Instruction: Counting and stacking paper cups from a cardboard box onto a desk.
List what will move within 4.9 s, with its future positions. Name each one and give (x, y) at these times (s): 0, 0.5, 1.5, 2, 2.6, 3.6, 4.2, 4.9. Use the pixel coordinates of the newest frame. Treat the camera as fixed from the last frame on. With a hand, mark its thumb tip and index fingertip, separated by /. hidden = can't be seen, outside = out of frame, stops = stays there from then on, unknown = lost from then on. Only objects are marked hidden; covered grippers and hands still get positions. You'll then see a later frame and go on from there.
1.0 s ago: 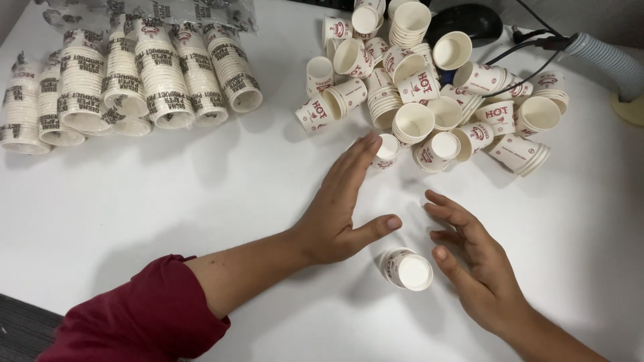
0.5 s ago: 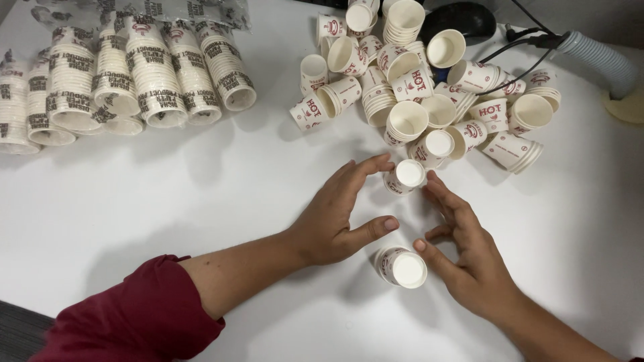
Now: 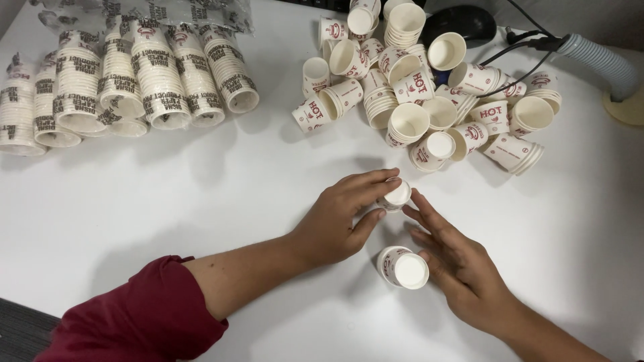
white paper cup with red print: (394, 195) (403, 208) (417, 262) (418, 258) (412, 264) stops
white paper cup with red print: (435, 150) (435, 150) (435, 150) (435, 150) (435, 150) (423, 155) (427, 200) (447, 199)
left hand: (382, 216)/(400, 184) (392, 227)/(398, 195) (404, 279)/(417, 255) (405, 278)/(412, 249) (400, 285)/(404, 265) (390, 208)/(395, 154) (398, 218)/(402, 175) (374, 193)/(374, 176)
right hand: (422, 254)/(419, 195) (442, 256)/(432, 219) (427, 283)/(434, 254) (428, 279)/(433, 247) (426, 276)/(426, 269) (425, 197)/(452, 140) (417, 222)/(425, 184) (434, 221)/(452, 187)

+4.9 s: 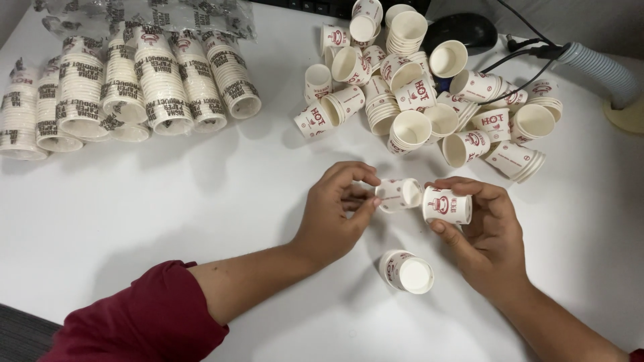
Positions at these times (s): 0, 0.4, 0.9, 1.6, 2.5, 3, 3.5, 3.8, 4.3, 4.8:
white paper cup with red print: (447, 206) (459, 206) (451, 220) (438, 263) (419, 266) (412, 262) (407, 268) stops
white paper cup with red print: (399, 194) (367, 156) (367, 156) (367, 156) (367, 156) (367, 156) (367, 156) (366, 158) (388, 174) (400, 190)
left hand: (375, 200)/(375, 184) (369, 200)/(367, 194) (392, 228)/(397, 209) (402, 276)/(413, 263) (397, 274)/(406, 262) (406, 277)/(396, 268) (366, 225)/(369, 179) (364, 196)/(353, 146) (377, 209)/(370, 158) (380, 216)/(389, 187)
right hand: (434, 227)/(452, 194) (454, 219)/(461, 182) (464, 227)/(455, 194) (456, 276)/(459, 242) (433, 280)/(438, 271) (416, 275)/(423, 261) (444, 258)/(436, 216) (415, 243)/(411, 202) (415, 236)/(407, 193) (434, 239)/(425, 196)

